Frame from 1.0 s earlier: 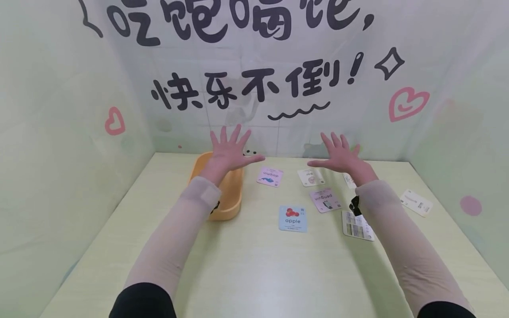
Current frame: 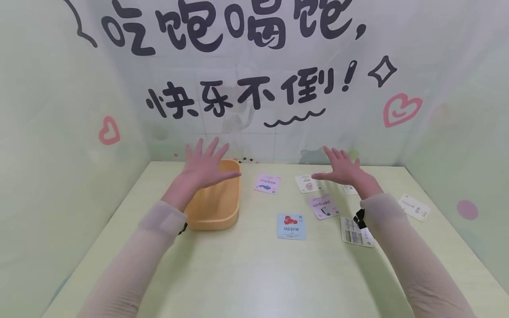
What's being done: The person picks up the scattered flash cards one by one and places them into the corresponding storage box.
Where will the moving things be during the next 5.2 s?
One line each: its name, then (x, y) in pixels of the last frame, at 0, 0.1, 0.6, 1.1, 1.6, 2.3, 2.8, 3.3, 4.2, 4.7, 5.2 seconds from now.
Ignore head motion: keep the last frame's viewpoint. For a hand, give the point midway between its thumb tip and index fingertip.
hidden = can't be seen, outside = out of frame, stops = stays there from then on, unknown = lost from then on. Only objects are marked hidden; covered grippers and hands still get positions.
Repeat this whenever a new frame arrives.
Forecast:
left hand: (227, 158) (223, 161) (204, 175) (192, 188) (189, 197) unknown
right hand: (311, 161) (312, 163) (320, 170) (322, 175) (326, 179) (334, 180) (341, 179) (350, 175) (377, 175) (390, 180) (402, 185)

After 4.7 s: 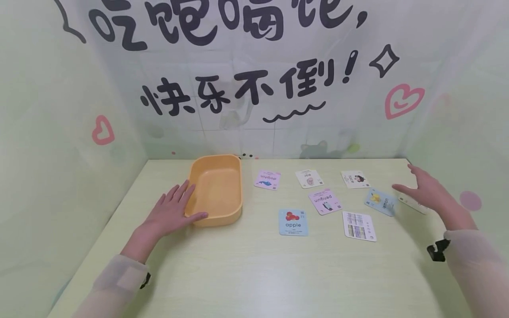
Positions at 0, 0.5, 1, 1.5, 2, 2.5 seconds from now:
right hand: (393, 174) (406, 180) (414, 187) (418, 192) (420, 195) (423, 201)

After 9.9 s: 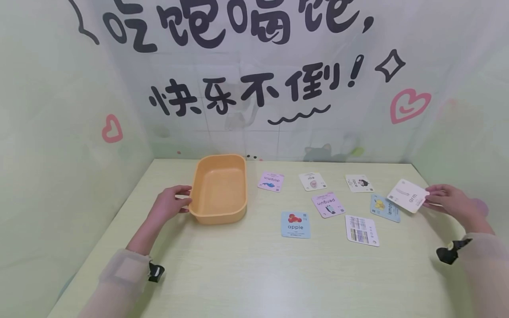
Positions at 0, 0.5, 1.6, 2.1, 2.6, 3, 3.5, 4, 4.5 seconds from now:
white "arm" flash card: (408, 196) (399, 194) (380, 189) (375, 187) (370, 186) (365, 184) (362, 182) (359, 182) (354, 180)
right hand: (417, 196) (406, 193) (389, 186) (383, 183) (379, 181) (373, 178) (370, 177) (366, 176) (362, 175)

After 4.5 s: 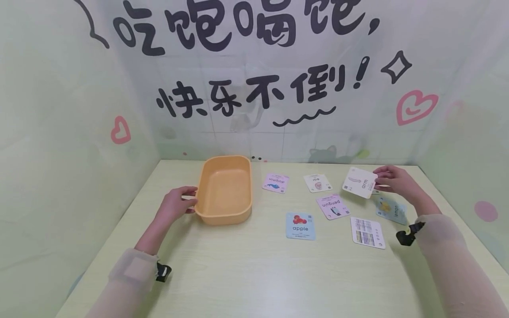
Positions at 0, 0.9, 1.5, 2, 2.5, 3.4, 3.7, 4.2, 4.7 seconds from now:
white "arm" flash card: (360, 182) (350, 180) (341, 179) (335, 178) (330, 176) (324, 174) (322, 174) (318, 173) (311, 172)
right hand: (367, 176) (356, 174) (348, 172) (341, 171) (336, 169) (329, 167) (327, 166) (323, 166) (315, 165)

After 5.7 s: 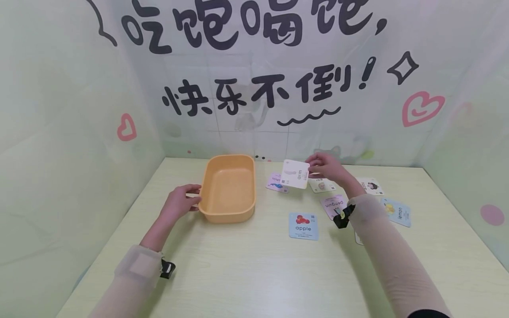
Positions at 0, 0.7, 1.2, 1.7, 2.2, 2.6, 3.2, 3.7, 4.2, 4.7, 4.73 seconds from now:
white "arm" flash card: (295, 174) (271, 175) (253, 177) (242, 182) (238, 186) (236, 188) (235, 191) (232, 205) stops
right hand: (300, 166) (275, 166) (257, 167) (246, 171) (241, 174) (238, 175) (235, 178) stops

